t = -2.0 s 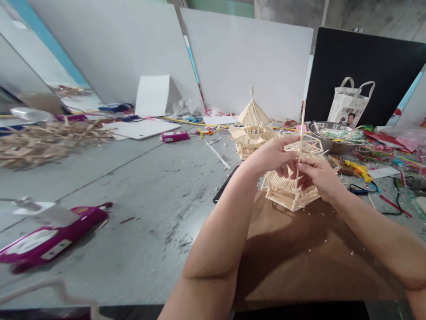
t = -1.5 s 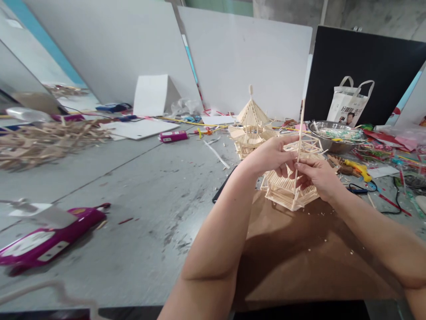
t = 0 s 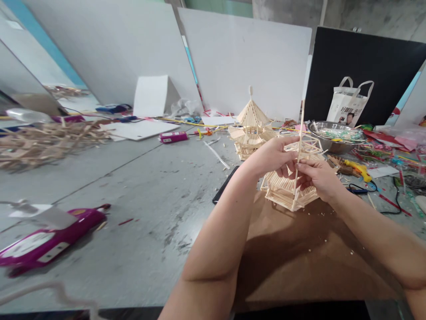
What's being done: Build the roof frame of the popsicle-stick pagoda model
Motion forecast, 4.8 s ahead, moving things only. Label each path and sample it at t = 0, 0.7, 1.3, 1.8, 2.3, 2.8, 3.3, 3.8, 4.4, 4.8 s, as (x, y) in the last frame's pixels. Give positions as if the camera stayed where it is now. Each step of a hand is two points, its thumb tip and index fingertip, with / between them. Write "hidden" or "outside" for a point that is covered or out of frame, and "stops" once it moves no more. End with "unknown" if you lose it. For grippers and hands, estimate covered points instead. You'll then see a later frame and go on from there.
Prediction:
left hand: (299, 155)/(300, 138) (298, 155)/(302, 139) (300, 156)/(301, 139) (299, 158)/(300, 139) (299, 158)/(301, 139) (299, 158)/(300, 139) (299, 158)/(300, 139) (288, 151)/(292, 138) (296, 157)/(299, 143) (301, 157)/(302, 142)

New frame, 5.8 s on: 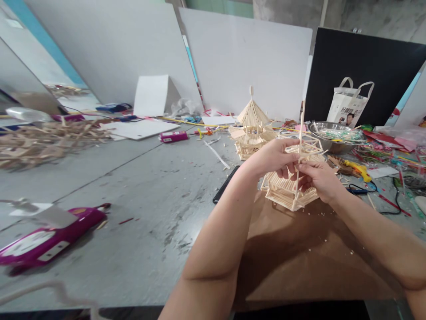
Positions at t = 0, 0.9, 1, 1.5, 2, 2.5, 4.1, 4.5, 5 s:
thin wooden stick: (299, 156) (299, 156) (299, 156) (311, 179) (321, 197) (315, 198) (307, 206) (312, 190) (311, 190)
blue pipe cutter: (357, 189) (357, 189) (357, 189) (357, 189) (357, 189) (357, 189) (357, 189) (340, 193) (341, 187)
left hand: (301, 157)/(302, 142) (298, 156)/(300, 139) (298, 156)/(299, 139) (341, 181)/(351, 171) (342, 263)/(340, 262) (313, 213)/(313, 205) (309, 207)/(307, 211) (307, 195)/(306, 204) (310, 193)/(310, 203)
right hand: (295, 166)/(294, 174) (295, 167)/(294, 172) (295, 167)/(293, 172) (330, 187)/(324, 192) (333, 202)/(324, 198) (329, 202)/(321, 201) (324, 203)/(322, 192) (345, 203)/(350, 203) unknown

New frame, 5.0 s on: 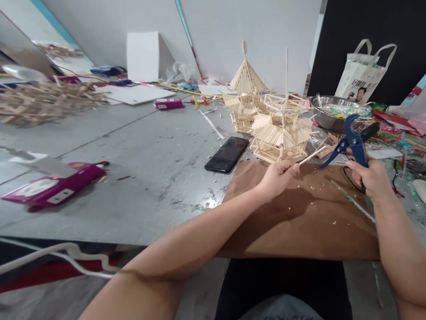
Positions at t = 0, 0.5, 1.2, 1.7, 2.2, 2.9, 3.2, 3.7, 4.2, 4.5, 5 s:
thin wooden stick: (300, 164) (301, 163) (294, 156) (302, 168) (303, 169) (304, 169) (305, 167) (305, 169) (306, 168) (305, 168) (306, 172)
blue pipe cutter: (336, 167) (336, 157) (326, 163) (312, 176) stops
left hand: (298, 166)/(297, 176) (306, 166)/(300, 177) (295, 159)/(292, 170) (300, 171)/(298, 181) (300, 174)/(297, 184) (301, 173)/(293, 187) (299, 174)/(297, 180) (306, 174)/(304, 180) (306, 174)/(303, 181) (300, 174)/(301, 178) (306, 177)/(299, 185)

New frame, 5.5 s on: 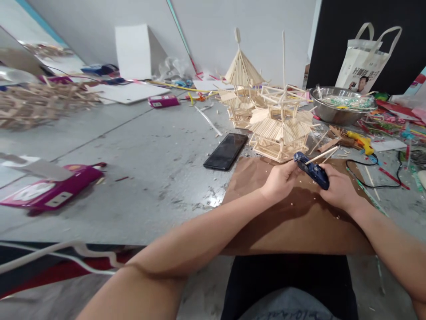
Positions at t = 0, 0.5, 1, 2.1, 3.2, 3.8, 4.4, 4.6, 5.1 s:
thin wooden stick: (306, 164) (306, 167) (305, 163) (306, 165) (307, 167) (305, 163) (300, 159) (299, 167) (302, 177)
blue pipe cutter: (313, 171) (314, 172) (313, 170) (314, 171) (315, 172) (313, 168) (320, 166) stops
right hand: (321, 187)/(315, 168) (322, 188)/(315, 168) (321, 185)/(315, 166) (322, 187)/(314, 165) (321, 187)/(315, 166) (319, 184)/(314, 155) (319, 178)/(322, 155) (320, 173)/(325, 161) (310, 177)/(309, 173)

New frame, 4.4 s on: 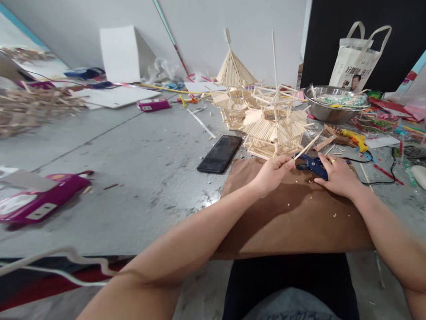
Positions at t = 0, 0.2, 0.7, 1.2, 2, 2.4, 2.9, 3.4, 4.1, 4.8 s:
thin wooden stick: (295, 159) (294, 167) (298, 176) (299, 177) (288, 178) (290, 179) (288, 175) (288, 166) (288, 171) (291, 170)
blue pipe cutter: (315, 165) (315, 165) (317, 167) (317, 167) (317, 167) (317, 167) (318, 168) (365, 139) (347, 151) (318, 165)
left hand: (297, 162)/(293, 171) (292, 168)/(292, 175) (300, 177)/(295, 182) (297, 180)/(295, 184) (290, 161)/(295, 161) (294, 163)/(291, 163) (294, 159)/(289, 164) (297, 162)/(295, 166) (306, 171)/(291, 181) (298, 169)/(302, 167)
right hand: (315, 177)/(317, 154) (315, 172)/(320, 160) (305, 176)/(304, 172) (306, 179)/(308, 180) (323, 162)/(318, 160) (333, 158)/(333, 155) (320, 175)/(326, 175) (351, 151)/(350, 153) (344, 162)/(337, 159) (320, 176)/(319, 159)

